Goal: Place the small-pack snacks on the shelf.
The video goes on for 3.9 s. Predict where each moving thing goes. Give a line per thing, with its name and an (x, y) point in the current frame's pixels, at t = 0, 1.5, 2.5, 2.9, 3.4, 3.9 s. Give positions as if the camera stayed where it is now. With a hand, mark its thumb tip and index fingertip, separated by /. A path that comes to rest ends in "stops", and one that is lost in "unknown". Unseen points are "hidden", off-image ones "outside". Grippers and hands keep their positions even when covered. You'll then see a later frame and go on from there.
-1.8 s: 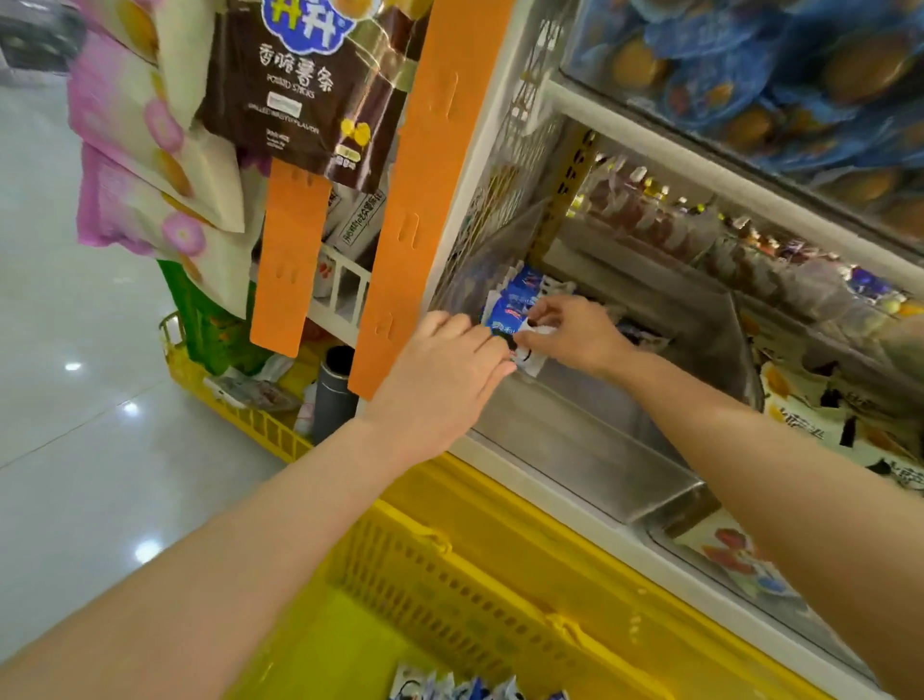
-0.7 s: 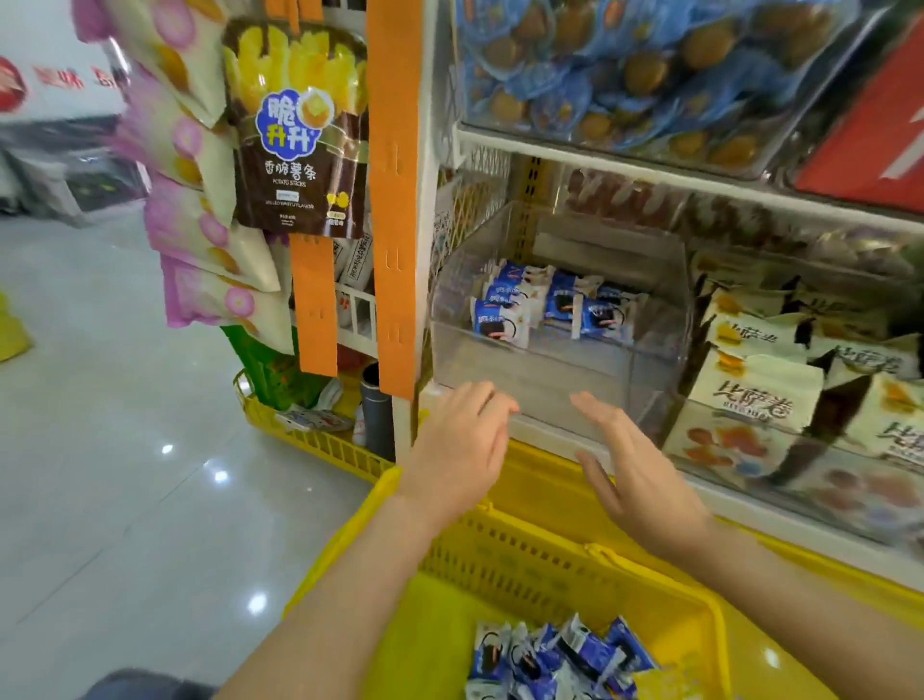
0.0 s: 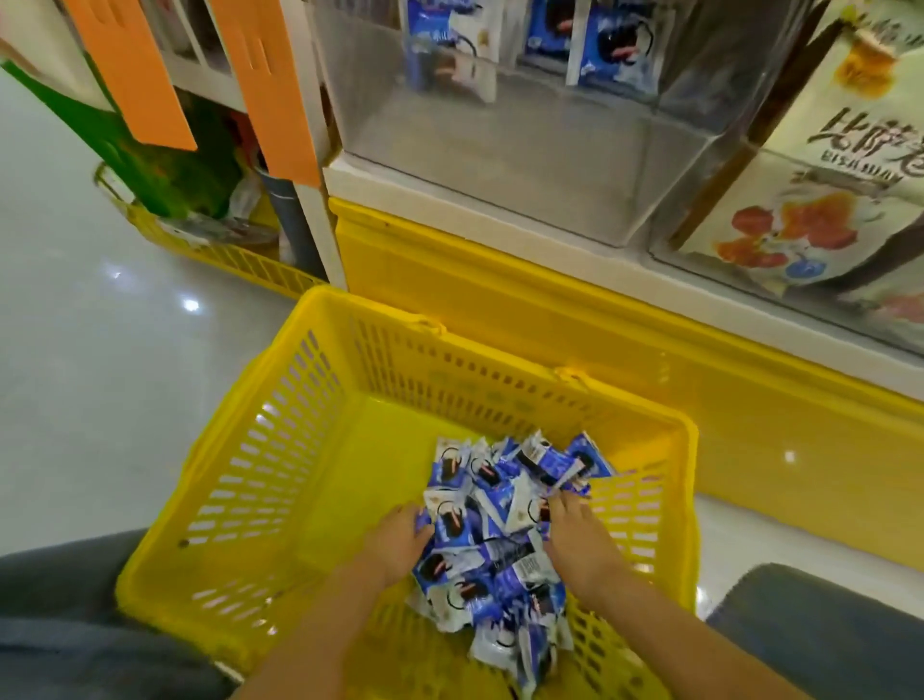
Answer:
blue and white cookie packet: (530, 508) (545, 422) outside (545, 46) (557, 24) hidden
blue and white cookie packet: (446, 517) (468, 448) (341, 26) outside outside outside
left hand: (431, 519)/(419, 506) (517, 427)/(500, 368) (396, 35)/outside outside outside outside
right hand: (547, 528)/(554, 482) (551, 443)/(541, 405) outside (537, 62)/(552, 23) (555, 33)/outside outside

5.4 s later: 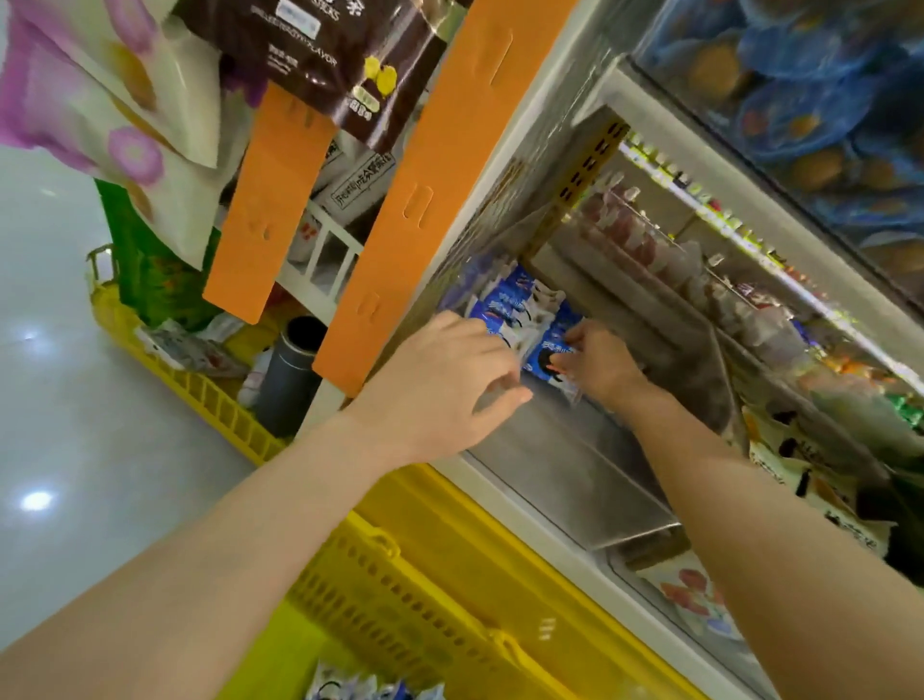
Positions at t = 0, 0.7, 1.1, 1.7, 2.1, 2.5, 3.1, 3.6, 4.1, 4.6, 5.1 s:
yellow shopping basket: (383, 635) (383, 635) (383, 635) outside outside (359, 660) stops
blue and white cookie packet: hidden hidden hidden outside outside outside outside outside outside (416, 628) (426, 449)
blue and white cookie packet: hidden hidden hidden hidden hidden hidden hidden outside outside outside (633, 353)
left hand: (538, 382)/(512, 384) (546, 414)/(545, 374) (431, 573)/(445, 520) (102, 633)/(101, 618) (110, 633)/(110, 583) outside outside outside outside/(331, 689) (452, 624)/(457, 567) (456, 418)/(450, 385)
right hand: (552, 356)/(567, 337) (587, 388)/(577, 363) (520, 631)/(512, 582) outside outside outside outside outside outside outside/(499, 674) (631, 351)/(633, 339)

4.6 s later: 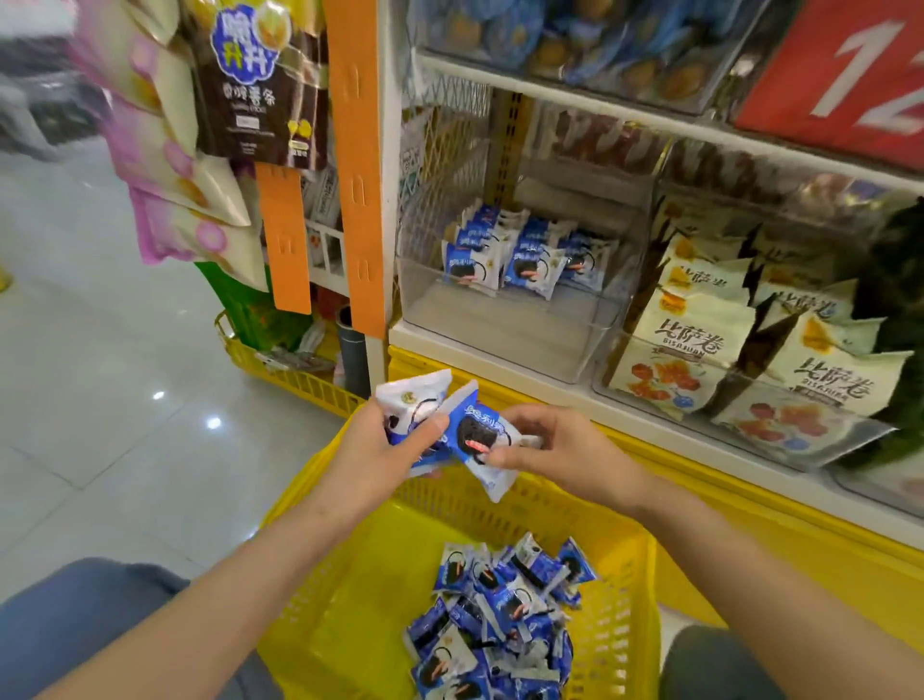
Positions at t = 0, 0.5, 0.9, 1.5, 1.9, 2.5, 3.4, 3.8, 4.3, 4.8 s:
blue and white cookie packet: (416, 419) (399, 329) (391, 303) (397, 308) (440, 326) (473, 316) (523, 275) (529, 284) stops
blue and white cookie packet: (481, 437) (524, 229) (471, 279) (465, 271) stops
left hand: (441, 416)/(437, 388) (415, 309)/(410, 292) (402, 282)/(392, 276) (403, 304)/(398, 293) (453, 321)/(447, 280) (471, 286)/(476, 271) (468, 273)/(474, 283) (472, 278)/(477, 272) (402, 428)/(406, 413) (300, 494)/(296, 495)
right hand: (482, 459)/(474, 435) (523, 226)/(531, 219) (468, 285)/(480, 265) (469, 232)/(482, 216) (438, 298)/(439, 277) (462, 323)/(467, 279) (526, 275)/(533, 256) (505, 289)/(507, 268) (493, 521)/(488, 484) (517, 569)/(534, 541)

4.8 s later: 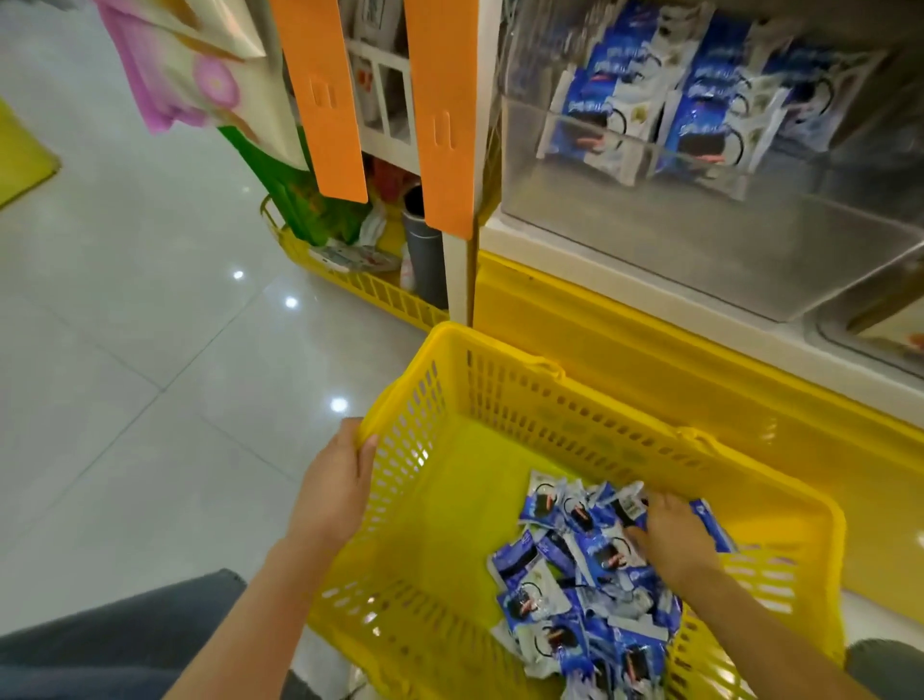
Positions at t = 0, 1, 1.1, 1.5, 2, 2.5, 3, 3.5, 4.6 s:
yellow shopping basket: (570, 548) (566, 569) stops
blue and white cookie packet: (635, 508) (465, 513) (466, 515) (474, 511) (491, 475) (435, 301) (490, 222) (515, 195) (764, 90)
blue and white cookie packet: hidden hidden (588, 551) (599, 557) (606, 505) (618, 276) (625, 102) (602, 141) (602, 141)
left hand: (373, 434)/(369, 432) (481, 499)/(485, 481) (484, 500)/(482, 474) (491, 481)/(494, 485) (510, 466)/(514, 449) (456, 279)/(448, 243) (483, 168)/(471, 135) (492, 153)/(485, 113) (644, 106)/(653, 29)
right hand: (622, 517)/(643, 485) (540, 533)/(533, 501) (580, 536)/(576, 502) (593, 558)/(600, 516) (593, 487)/(614, 500) (634, 268)/(631, 267) (619, 83)/(631, 53) (585, 91)/(621, 25) (832, 28)/(809, 36)

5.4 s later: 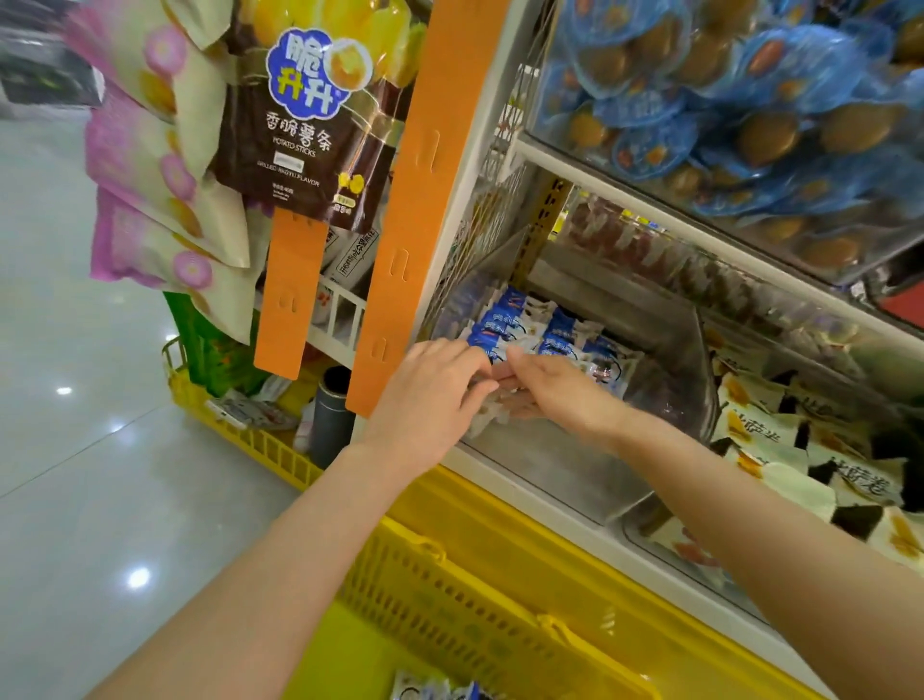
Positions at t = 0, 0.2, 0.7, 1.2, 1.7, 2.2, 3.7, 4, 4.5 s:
blue and white cookie packet: (488, 393) (478, 394) (454, 399) stops
blue and white cookie packet: hidden hidden outside outside outside (487, 668) (557, 398) stops
blue and white cookie packet: hidden hidden outside outside outside (445, 693) (469, 418) (467, 418) (498, 404)
left hand: (498, 376)/(492, 367) (491, 389)/(496, 370) (432, 635)/(439, 607) outside/(389, 688) outside/(403, 695) (491, 688)/(468, 655) (482, 402)/(475, 376) (480, 402)/(471, 377) (499, 413)/(490, 378)
right hand: (500, 349)/(474, 379) (515, 441)/(507, 399) outside/(507, 683) outside/(488, 685) outside/(489, 686) (481, 663)/(471, 658) (555, 408)/(559, 367) (548, 389)/(541, 365) (538, 356)/(520, 366)

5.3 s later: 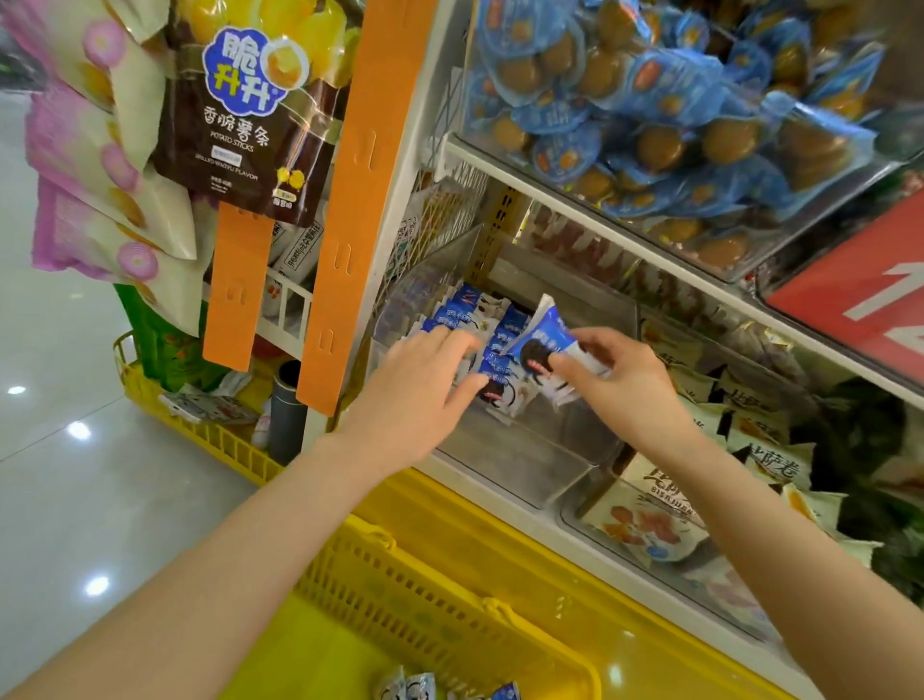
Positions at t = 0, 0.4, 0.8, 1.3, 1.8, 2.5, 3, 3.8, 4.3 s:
blue and white cookie packet: (553, 351) (498, 390) (493, 408) stops
blue and white cookie packet: hidden hidden hidden hidden outside outside outside outside (316, 655)
blue and white cookie packet: hidden hidden hidden hidden hidden outside outside outside (363, 657)
blue and white cookie packet: hidden hidden hidden hidden hidden hidden hidden outside (431, 687)
left hand: (487, 368)/(485, 336) (465, 382)/(462, 385) (459, 379)/(463, 380) (440, 565)/(448, 548) outside outside (385, 693)/(383, 696) outside (356, 630)/(342, 638)
right hand: (548, 351)/(555, 325) (489, 401)/(496, 383) (500, 364)/(503, 357) (466, 621)/(464, 595) outside (433, 677)/(426, 688) outside/(390, 690) outside (446, 660)/(458, 675)

